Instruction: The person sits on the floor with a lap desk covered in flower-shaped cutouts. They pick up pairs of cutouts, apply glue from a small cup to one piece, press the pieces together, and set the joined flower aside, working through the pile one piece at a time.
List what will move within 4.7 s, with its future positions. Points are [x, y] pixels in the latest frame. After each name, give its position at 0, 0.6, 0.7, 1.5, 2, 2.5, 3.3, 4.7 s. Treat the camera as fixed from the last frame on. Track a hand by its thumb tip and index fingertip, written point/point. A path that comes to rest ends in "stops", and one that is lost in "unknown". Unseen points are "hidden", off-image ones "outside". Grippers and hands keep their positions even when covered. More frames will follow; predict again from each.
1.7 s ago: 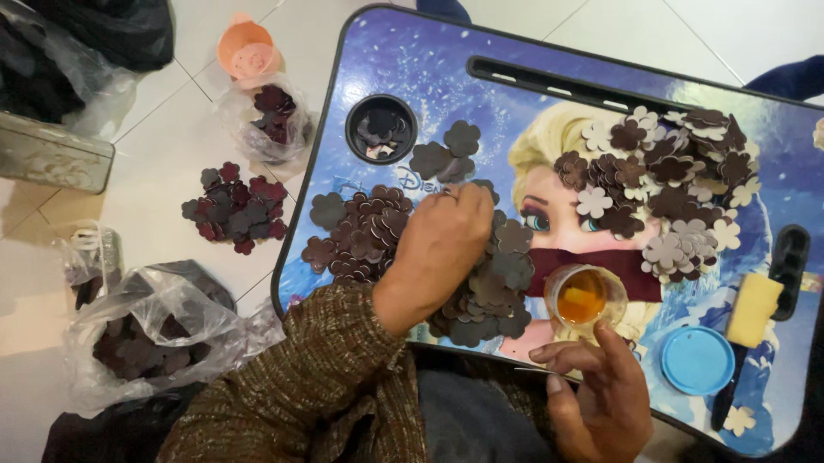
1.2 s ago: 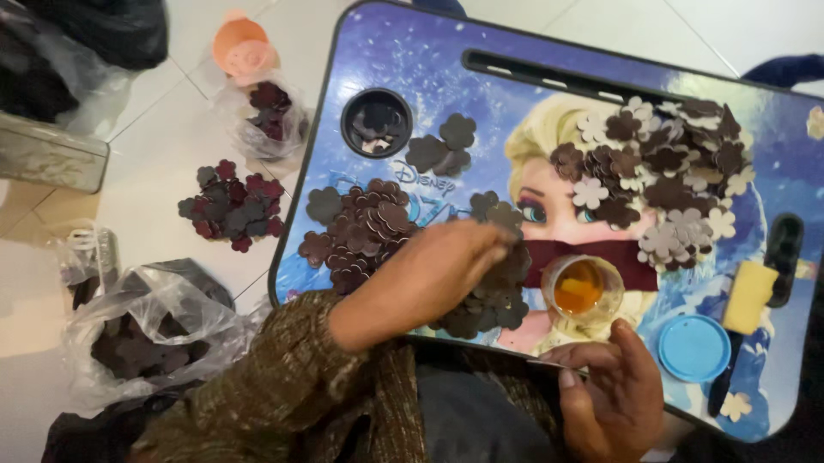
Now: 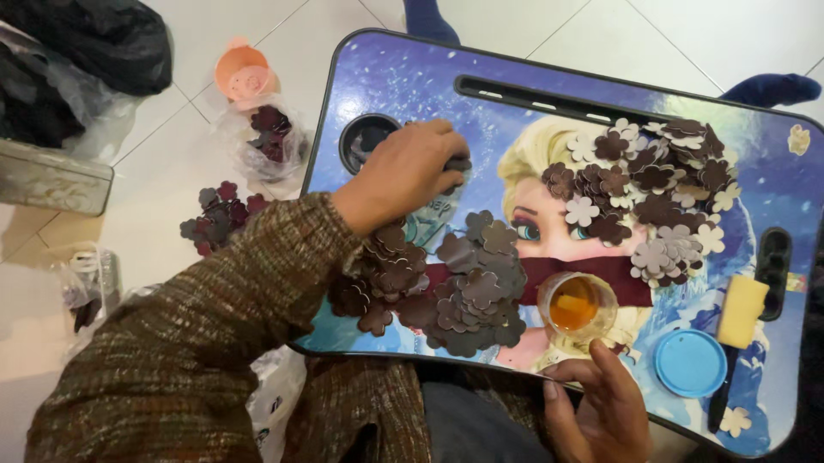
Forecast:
brown flower cutout with white backing: [537, 377] [541, 393] [544, 395] [519, 386] [510, 383] [510, 380] stops
dark brown flower cutout: [457, 162] [495, 293] [498, 320] [505, 373] [508, 379] [509, 378] stops
left hand: [457, 179]/[460, 159] [470, 274]/[493, 269] [471, 298]/[498, 297] [488, 367]/[517, 351] [483, 368]/[513, 356] [493, 378]/[511, 359] [494, 381]/[499, 327] [496, 388]/[499, 325]
right hand: [549, 387]/[602, 343] [568, 403]/[626, 333] [570, 403]/[625, 332] [548, 387]/[581, 311] [538, 381]/[573, 308] [525, 378]/[568, 308] [525, 386]/[562, 313] [523, 385]/[564, 315]

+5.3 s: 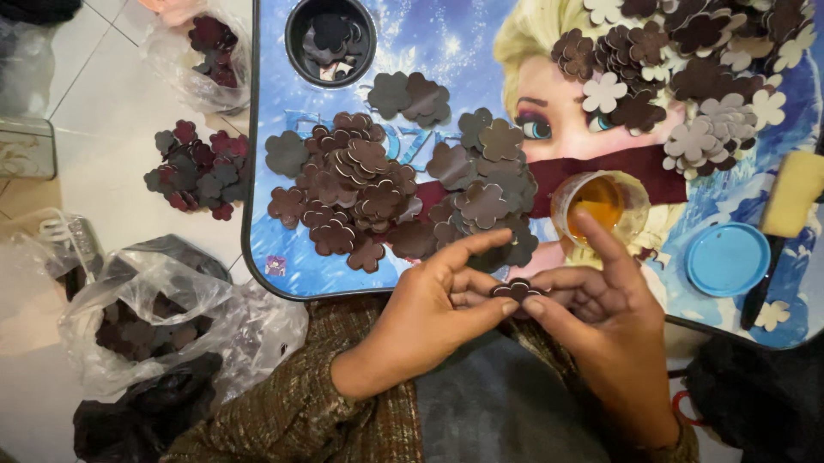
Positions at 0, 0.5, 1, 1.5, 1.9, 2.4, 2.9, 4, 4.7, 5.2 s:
brown flower cutout with white backing: [519, 293] [500, 285] [343, 289] hidden hidden hidden hidden hidden hidden hidden
dark brown flower cutout: [519, 289] [499, 281] [343, 286] hidden hidden hidden hidden hidden hidden hidden
dark grey flower cutout: [286, 153] [286, 153] [286, 153] [286, 153] [282, 144] [275, 192] hidden hidden hidden hidden
white-backed brown flower cutout: hidden hidden hidden hidden hidden hidden hidden hidden [675, 232] [509, 262]
left hand: [509, 307]/[507, 237] [486, 300]/[486, 234] [383, 280]/[373, 217] [263, 194]/[227, 154] [285, 163]/[266, 125] [278, 173]/[262, 159] [330, 204]/[291, 141] [316, 217]/[273, 146] [489, 295]/[491, 248] [498, 258]/[507, 239]
right hand: [541, 306]/[582, 222] [513, 306]/[561, 214] [472, 330]/[521, 223] [501, 309]/[546, 226] [502, 314]/[538, 235] [516, 321]/[556, 247] [509, 323]/[546, 249] [679, 154]/[760, 51] [697, 246]/[813, 149] [579, 246]/[618, 209]

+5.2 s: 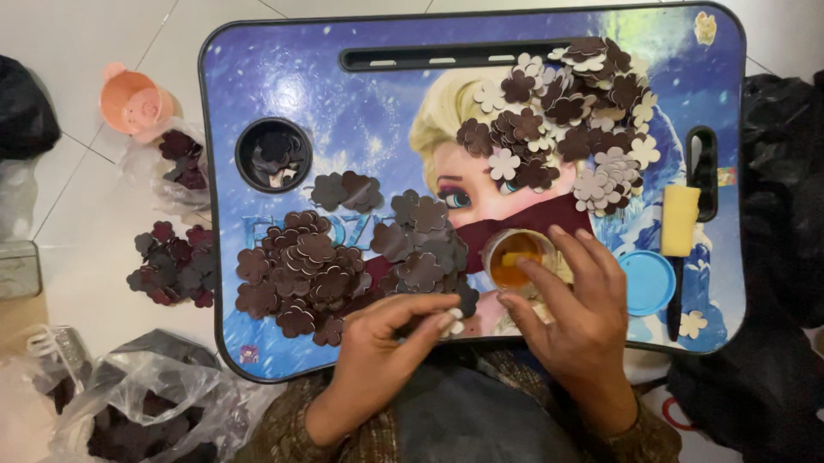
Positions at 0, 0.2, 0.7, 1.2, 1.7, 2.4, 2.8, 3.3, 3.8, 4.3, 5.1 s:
white-backed brown flower cutout: [451, 322] [426, 317] [439, 307] [458, 308] [479, 332] [477, 335] [476, 331] [484, 354] [485, 345] [479, 355] [461, 344]
left hand: [441, 319]/[447, 301] [420, 318]/[429, 289] [425, 317]/[429, 282] [439, 314]/[445, 284] [458, 333]/[461, 283] [456, 335]/[460, 283] [455, 328]/[458, 280] [463, 342]/[478, 298] [410, 293]/[406, 273] [405, 255]/[396, 244] [421, 268]/[417, 253]
right hand: [508, 297]/[531, 262] [499, 295]/[521, 260] [509, 323]/[537, 288] [512, 362]/[530, 332] [514, 349]/[491, 338] [506, 355]/[481, 338] [518, 351]/[494, 336] [502, 351]/[532, 314] [503, 350]/[518, 312] [496, 356]/[499, 317] [480, 346]/[484, 307]

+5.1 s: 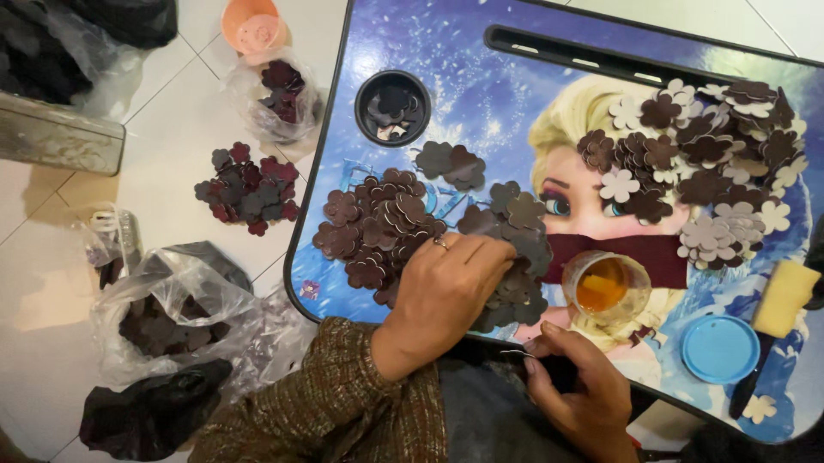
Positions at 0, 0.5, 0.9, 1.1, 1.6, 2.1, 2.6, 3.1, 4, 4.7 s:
white-backed brown flower cutout: [514, 354] [522, 351] [525, 354] [528, 366] [540, 382] [539, 381] [549, 380] [540, 370] [527, 364] [505, 363]
grey-brown flower cutout: [435, 159] [441, 154] [447, 154] [514, 232] [529, 311] [525, 315] [519, 173] [393, 103] stops
left hand: [509, 266]/[511, 250] [445, 176]/[441, 159] [450, 167]/[453, 143] [491, 243]/[512, 199] [513, 313]/[535, 292] [516, 314]/[536, 291] [518, 215]/[532, 164] [366, 122]/[362, 101] [457, 236]/[474, 218] [493, 301]/[477, 295]
right hand: [530, 362]/[552, 325] [534, 362]/[559, 324] [538, 365]/[564, 324] [543, 373]/[574, 330] [557, 390]/[594, 337] [555, 387]/[591, 331] [564, 387]/[601, 333] [556, 378]/[586, 327] [541, 373]/[569, 326] [518, 361]/[540, 313]

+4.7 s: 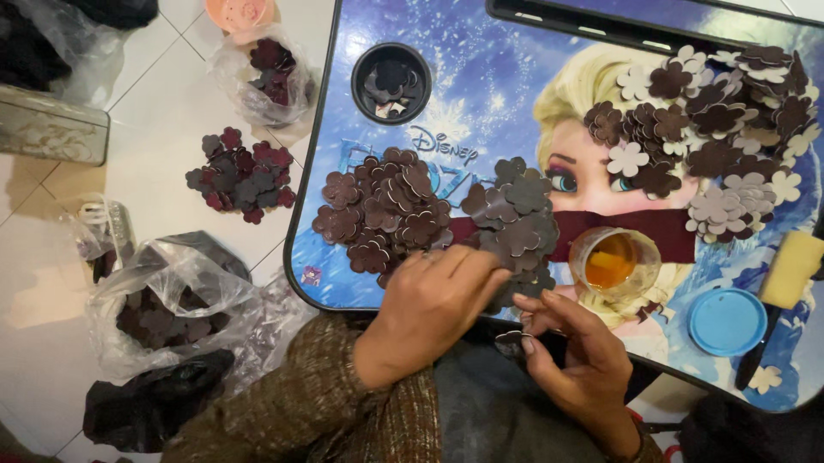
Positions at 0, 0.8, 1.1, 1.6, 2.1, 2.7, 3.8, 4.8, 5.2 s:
white-backed brown flower cutout: [512, 341] [501, 333] [515, 333] [502, 316] [502, 310] [550, 342] [540, 320] stops
dark brown flower cutout: hidden hidden hidden [490, 286] [449, 269] [526, 294] [532, 314] [537, 315] [539, 318]
left hand: [501, 279]/[484, 273] [517, 274]/[493, 264] [509, 266]/[497, 262] [499, 269]/[494, 260] [436, 271]/[423, 277] [514, 299]/[521, 265] [507, 292]/[534, 275] [528, 322]/[528, 261] [529, 319]/[529, 266]
right hand: [525, 339]/[548, 289] [515, 335]/[534, 279] [530, 335]/[559, 277] [512, 318]/[539, 262] [513, 315]/[544, 244] [569, 344]/[622, 275] [564, 324]/[604, 261] [555, 322]/[594, 258] [554, 326]/[588, 262]

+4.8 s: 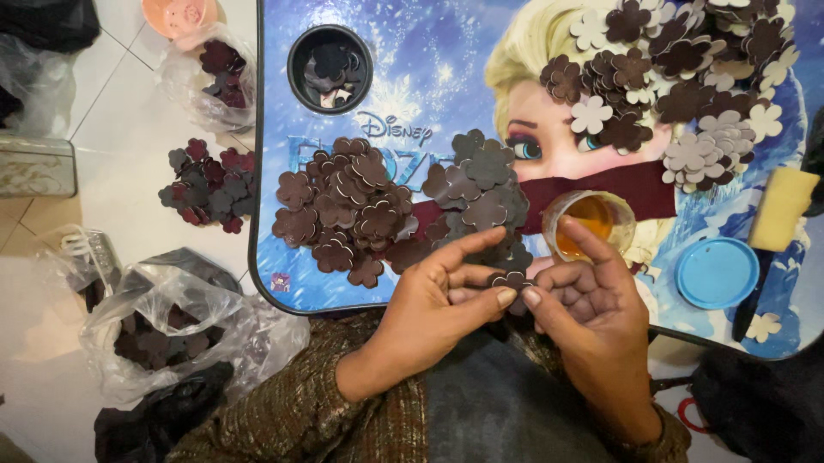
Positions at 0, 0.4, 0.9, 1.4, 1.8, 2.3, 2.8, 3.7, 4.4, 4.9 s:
white-backed brown flower cutout: [515, 292] [518, 296] [518, 297] [520, 294] [518, 297] [509, 289] [499, 300] [338, 110] [327, 114] [327, 114]
dark brown flower cutout: [514, 288] [517, 292] [517, 293] [519, 292] [517, 294] [509, 285] [498, 296] [337, 106] [327, 112] [327, 112]
pale grey flower cutout: hidden hidden hidden hidden hidden hidden hidden hidden [705, 152] [720, 204]
left hand: [503, 297]/[500, 234] [504, 295]/[502, 239] [504, 293]/[504, 243] [502, 302]/[501, 243] [503, 306]/[502, 243] [499, 290]/[496, 238] [485, 305]/[491, 244] [329, 96]/[327, 78] [390, 166]/[393, 137] [539, 259]/[556, 240]
right hand: [533, 294]/[567, 221] [534, 297]/[563, 226] [531, 302]/[567, 227] [539, 297]/[572, 225] [539, 297]/[572, 228] [522, 315]/[564, 225] [512, 320]/[555, 228] [705, 284]/[817, 236] [694, 156]/[780, 68] [745, 207]/outside

